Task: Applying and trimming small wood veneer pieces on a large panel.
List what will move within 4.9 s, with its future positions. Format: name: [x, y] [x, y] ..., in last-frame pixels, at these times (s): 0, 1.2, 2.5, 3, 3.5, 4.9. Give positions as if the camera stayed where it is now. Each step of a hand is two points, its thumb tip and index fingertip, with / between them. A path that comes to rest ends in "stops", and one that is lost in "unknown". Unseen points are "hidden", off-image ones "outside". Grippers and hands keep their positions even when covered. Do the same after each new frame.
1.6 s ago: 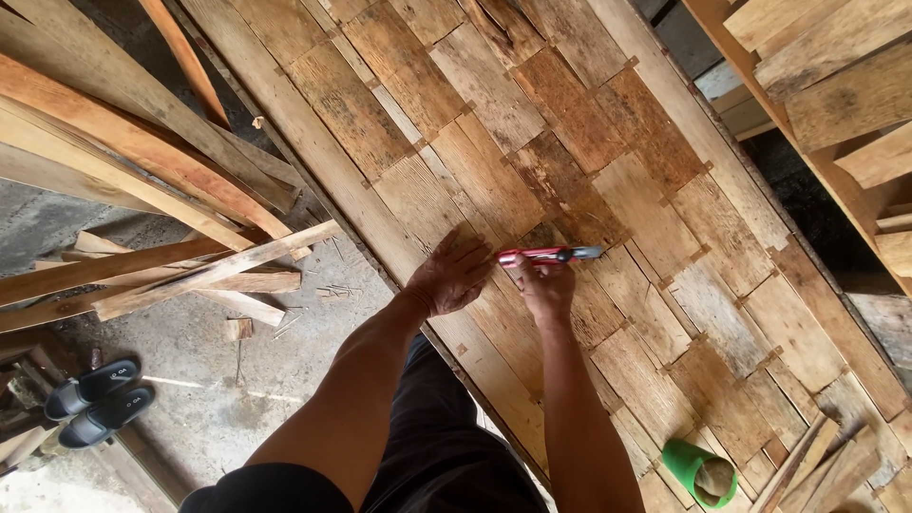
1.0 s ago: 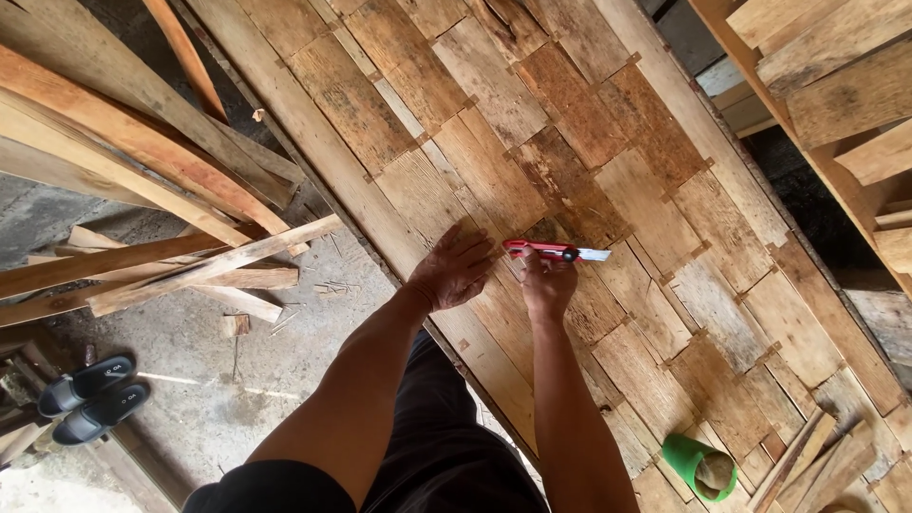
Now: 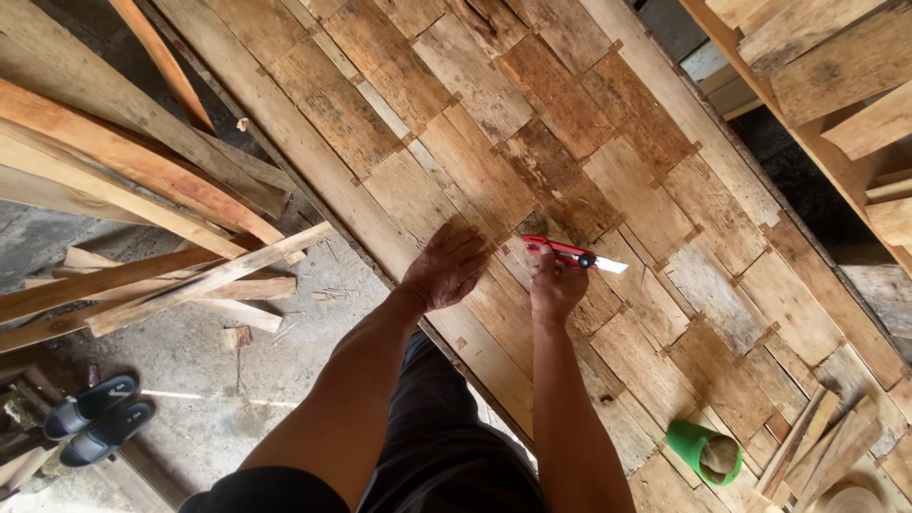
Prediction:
red utility knife: [573, 254] [556, 223] [595, 208] [574, 207] [538, 150] [595, 247]
left hand: [479, 272]/[488, 254] [481, 270]/[484, 233] [493, 274]/[489, 220] [491, 276]/[488, 223] [485, 282]/[486, 222] [454, 235]/[430, 181]
right hand: [546, 244]/[545, 250] [530, 223]/[536, 225] [572, 201]/[577, 202] [547, 207]/[555, 201] [512, 154]/[521, 156] [570, 239]/[576, 241]

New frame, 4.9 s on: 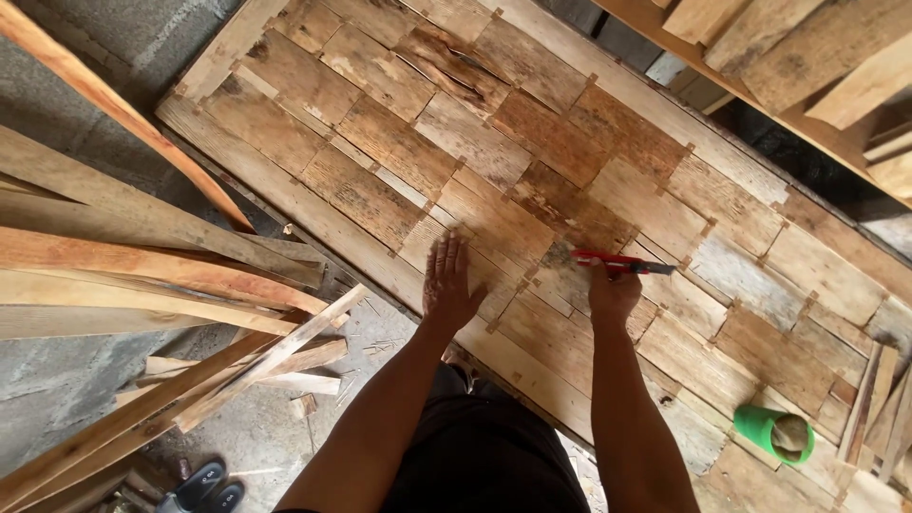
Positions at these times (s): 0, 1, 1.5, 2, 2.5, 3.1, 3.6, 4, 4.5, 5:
red utility knife: [621, 262] [586, 280] [638, 315] [546, 317] [541, 313] [537, 325] [542, 333] [540, 324] [540, 331] [653, 295]
left hand: [491, 282]/[459, 239] [520, 366]/[503, 316] [516, 368]/[500, 320] [507, 379]/[492, 329] [486, 376]/[483, 332] [472, 400]/[478, 336] [469, 403]/[477, 337] [469, 403]/[479, 338] [476, 402]/[484, 342] [482, 390]/[491, 338]
right hand: [596, 260]/[602, 260] [565, 289]/[569, 288] [613, 311]/[615, 311] [530, 321]/[530, 319] [521, 319]/[529, 323] [517, 326]/[525, 332] [512, 332]/[521, 336] [514, 326]/[519, 327] [516, 338]/[522, 335] [626, 288]/[628, 290]

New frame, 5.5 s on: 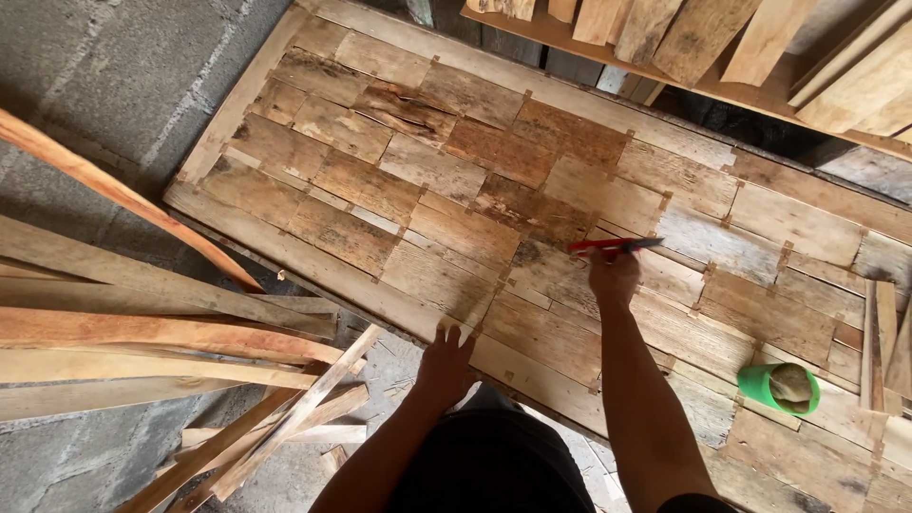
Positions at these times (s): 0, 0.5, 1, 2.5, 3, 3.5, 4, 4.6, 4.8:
red utility knife: [616, 245] [598, 244] [635, 202] [632, 208] [621, 215] [573, 186] [570, 181] stops
left hand: [481, 381]/[473, 331] [487, 374]/[475, 333] [491, 374]/[476, 330] [493, 366]/[475, 324] [488, 331]/[466, 315] [522, 268]/[509, 223] [510, 239]/[515, 197] stops
right hand: [589, 249]/[600, 252] [584, 249]/[591, 250] [613, 205]/[624, 205] [606, 213]/[615, 216] [601, 214]/[612, 218] [548, 191]/[561, 194] stops

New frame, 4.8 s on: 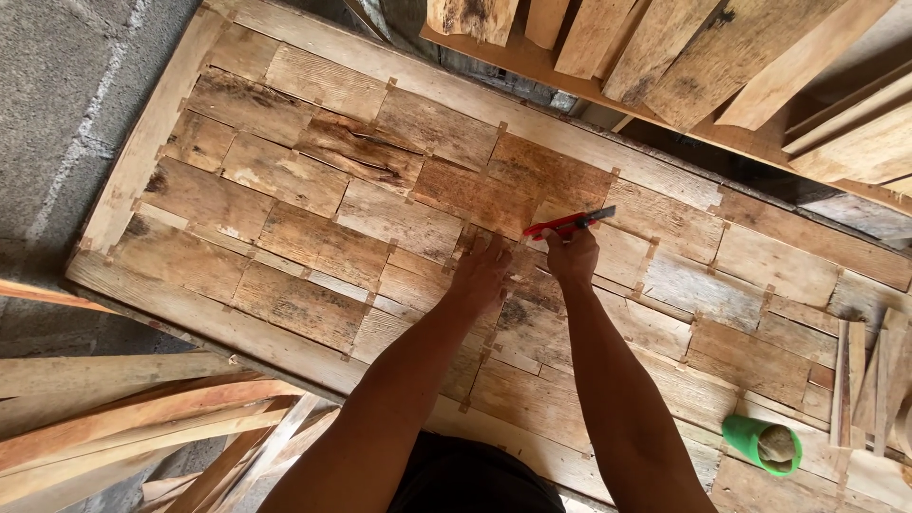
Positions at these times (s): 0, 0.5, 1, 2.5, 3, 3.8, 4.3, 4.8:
red utility knife: [569, 221] [561, 228] [582, 212] [589, 182] [535, 153] [538, 144] [529, 153] [542, 151]
left hand: [503, 293]/[506, 248] [491, 284]/[510, 246] [495, 290]/[510, 245] [507, 285]/[511, 238] [515, 278]/[513, 236] [525, 297]/[512, 240] stops
right hand: [541, 233]/[550, 235] [543, 236]/[551, 240] [553, 218]/[561, 220] [556, 187]/[562, 188] [513, 162]/[520, 161] stops

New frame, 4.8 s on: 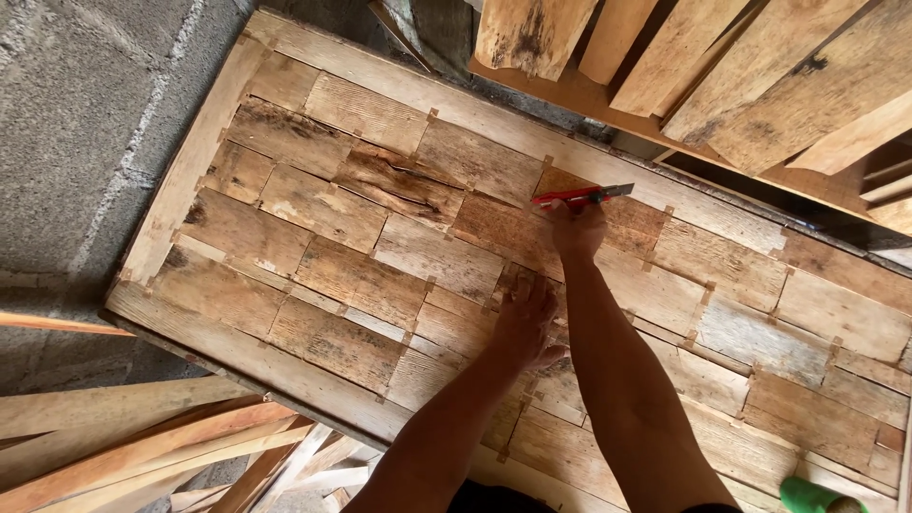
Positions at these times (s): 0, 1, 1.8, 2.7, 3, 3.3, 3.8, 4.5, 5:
red utility knife: [583, 195] [584, 145] [573, 163] [687, 200] [696, 202] [691, 204] [704, 210] [720, 208] [686, 221]
left hand: [563, 353]/[549, 289] [565, 353]/[548, 283] [563, 351]/[546, 281] [557, 354]/[540, 286] [557, 352]/[541, 285] [560, 351]/[543, 280] [564, 347]/[540, 278] [585, 375]/[553, 323] [599, 425]/[580, 364]
right hand: [546, 203]/[555, 205] [563, 151]/[570, 154] [559, 167]/[567, 168] [666, 203]/[677, 208] [670, 200]/[682, 207] [668, 203]/[682, 208] [667, 210]/[677, 214] [697, 206]/[708, 210] [647, 233]/[658, 241]

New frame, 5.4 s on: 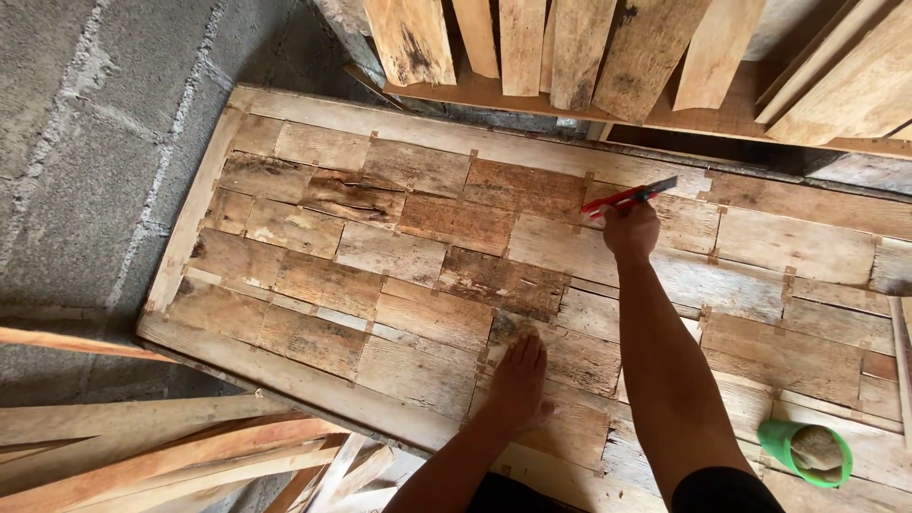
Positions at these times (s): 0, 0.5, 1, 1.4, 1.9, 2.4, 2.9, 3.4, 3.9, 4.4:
red utility knife: [628, 197] [611, 200] [610, 213] [606, 218] [615, 243] [620, 263] [614, 265] [698, 236] [688, 219] [709, 237]
right hand: [597, 210]/[608, 215] [594, 208]/[605, 213] [587, 225]/[601, 233] [580, 234]/[595, 238] [584, 259]/[596, 258] [587, 271]/[600, 278] [590, 271]/[605, 281] [663, 237]/[676, 244] [663, 226]/[679, 229] [673, 238]/[684, 242]

